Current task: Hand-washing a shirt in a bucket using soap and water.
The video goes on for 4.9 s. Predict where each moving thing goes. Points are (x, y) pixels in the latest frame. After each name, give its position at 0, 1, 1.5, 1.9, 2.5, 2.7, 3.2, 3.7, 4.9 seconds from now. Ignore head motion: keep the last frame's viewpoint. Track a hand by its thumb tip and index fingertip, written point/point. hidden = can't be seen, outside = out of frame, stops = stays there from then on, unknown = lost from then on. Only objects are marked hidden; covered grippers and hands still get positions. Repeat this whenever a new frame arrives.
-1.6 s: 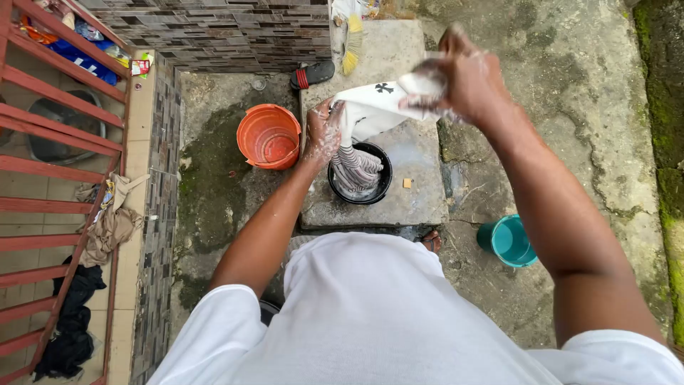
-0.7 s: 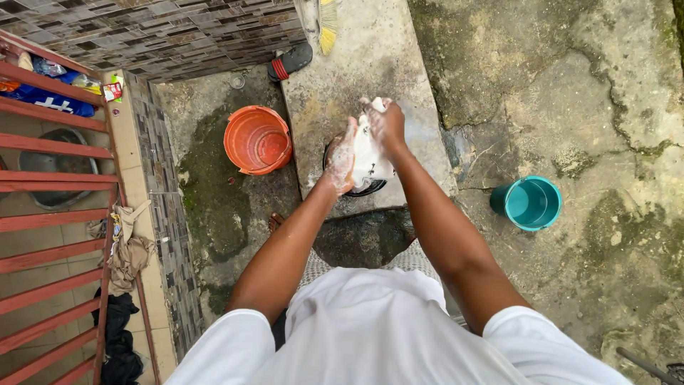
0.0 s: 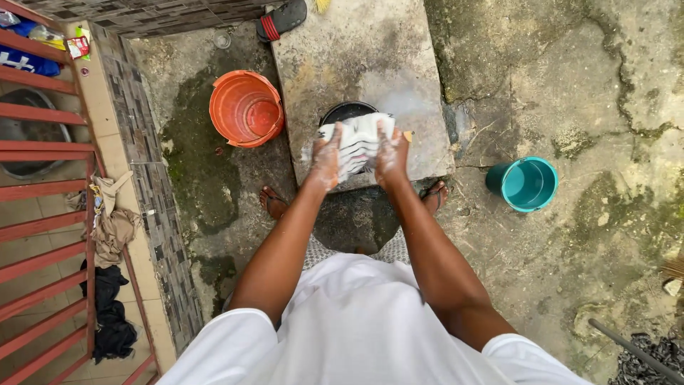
white shirt with black crosses and stripes: (357, 139) (361, 141) (365, 127) (373, 126) (354, 127) (344, 131) (361, 127) (364, 144) (362, 176)
left hand: (334, 123)/(340, 138) (352, 123)/(362, 130) (336, 113)/(343, 115) (344, 117)/(370, 128) (326, 101)/(356, 108) (316, 102)/(320, 102) (347, 118)/(363, 131) (357, 106)/(380, 118) (363, 109)/(373, 117)
right hand: (380, 129)/(375, 136) (365, 153)/(354, 152) (395, 121)/(390, 115) (374, 124)/(364, 130) (402, 107)/(391, 110) (371, 137)/(374, 145) (325, 153)/(342, 160) (381, 110)/(378, 116) (355, 130)/(341, 109)

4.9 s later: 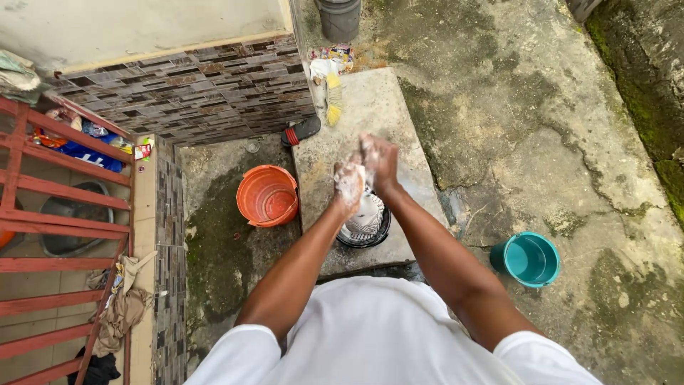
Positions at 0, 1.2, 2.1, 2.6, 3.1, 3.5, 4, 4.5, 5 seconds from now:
white shirt with black crosses and stripes: (363, 203) (361, 132) (378, 145) (362, 183) (365, 171) (358, 181) (350, 189) (351, 186) (350, 192)
left hand: (364, 155)/(372, 162) (324, 151)/(315, 143) (372, 152)/(341, 109) (368, 163)/(350, 137) (369, 174)/(361, 165) (325, 165)/(333, 166) (336, 175)/(356, 182) (337, 175)/(351, 177) (343, 195)/(356, 198)

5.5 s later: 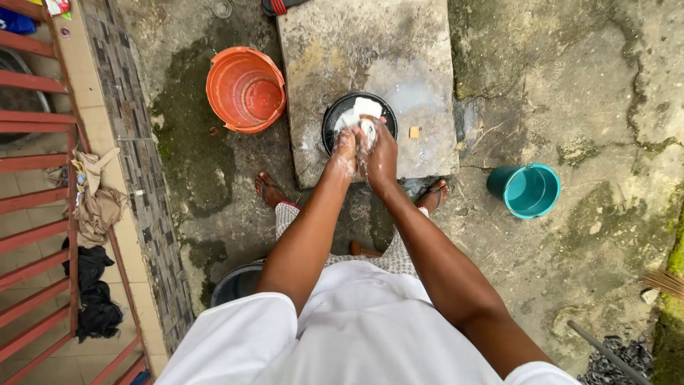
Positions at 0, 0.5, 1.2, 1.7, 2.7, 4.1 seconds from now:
white shirt with black crosses and stripes: (361, 120) (358, 129) (371, 134) (389, 145) (365, 167) (401, 203)
left hand: (357, 120)/(375, 127) (351, 110)/(368, 121) (348, 125)/(344, 113) (373, 128)/(366, 120) (348, 103)/(360, 121) (416, 153)/(416, 137)
right hand: (362, 130)/(365, 115) (368, 124)/(368, 120) (396, 124)/(397, 117) (416, 127)/(412, 118) (372, 127)/(370, 137) (452, 137)/(426, 148)

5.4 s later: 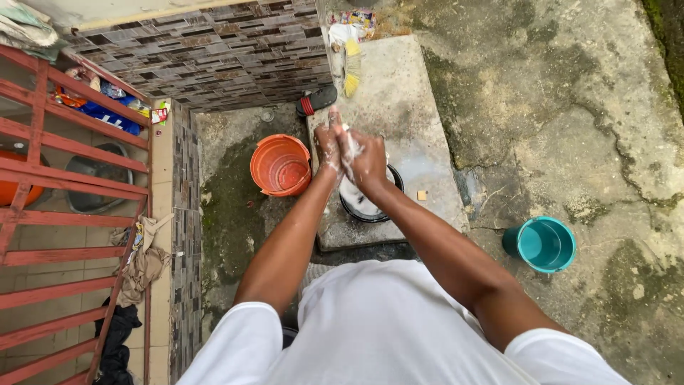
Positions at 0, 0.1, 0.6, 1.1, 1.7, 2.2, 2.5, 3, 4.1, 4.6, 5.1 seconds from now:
white shirt with black crosses and stripes: (352, 166) (367, 166) (366, 153) (353, 177) (354, 152) (357, 143) (342, 138) (348, 146) (357, 156) (347, 158) (351, 168)
left hand: (342, 106)/(353, 130) (341, 106)/(354, 132) (342, 110)/(359, 113) (327, 120)/(337, 133) (344, 100)/(341, 101) (355, 95)/(337, 76) (315, 71)/(325, 77) (340, 88)/(332, 109) (298, 152)/(302, 147) (306, 146)/(313, 143) (350, 145)/(357, 151)
right hand: (347, 120)/(347, 132) (358, 110)/(355, 126) (379, 86)/(370, 110) (340, 127)/(339, 147) (341, 95)/(351, 106) (355, 81)/(346, 58) (357, 106)/(354, 74) (366, 93)/(375, 95) (409, 134)/(411, 129) (382, 146)/(394, 120) (328, 179)/(331, 174)

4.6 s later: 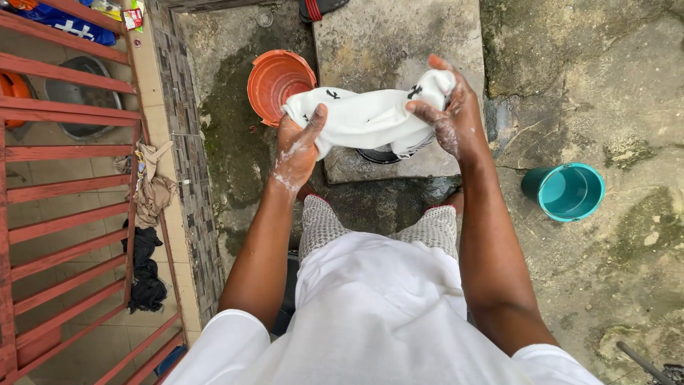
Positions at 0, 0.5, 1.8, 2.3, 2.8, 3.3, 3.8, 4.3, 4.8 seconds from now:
white shirt with black crosses and stripes: (369, 118) (372, 123) (389, 112) (376, 138) (373, 142) (378, 129) (382, 118) (380, 121) (380, 108)
left hand: (315, 105)/(324, 94) (374, 93)/(382, 95) (364, 101)/(369, 120) (370, 141)/(365, 152) (364, 155)/(361, 155) (374, 135)/(373, 148) (375, 124)/(376, 137) (373, 129)/(374, 141) (378, 108)/(384, 118)
right hand: (417, 102)/(439, 58) (343, 140)/(347, 130) (369, 103)/(371, 111) (376, 145)/(380, 141) (372, 155)/(367, 149) (367, 132)/(371, 138) (374, 123)/(372, 125) (380, 122)/(381, 121) (385, 107)/(384, 112)

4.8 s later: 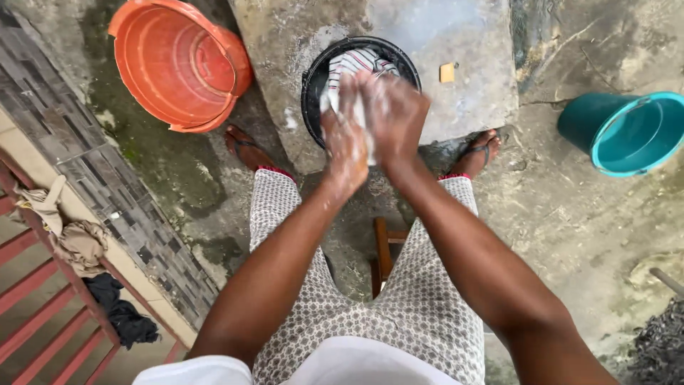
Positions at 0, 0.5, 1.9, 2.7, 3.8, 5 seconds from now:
white shirt with black crosses and stripes: (353, 83) (362, 79) (349, 102) (360, 105) (356, 116) (362, 95)
left hand: (348, 85)/(365, 88) (353, 79)/(375, 84) (284, 99)/(287, 93) (293, 112)/(308, 106) (305, 132)/(299, 120) (319, 118)/(335, 92)
right hand: (364, 95)/(363, 100) (365, 95)/(367, 99) (420, 89)/(416, 92) (428, 106)/(421, 111) (404, 109)/(387, 92) (326, 138)/(336, 127)

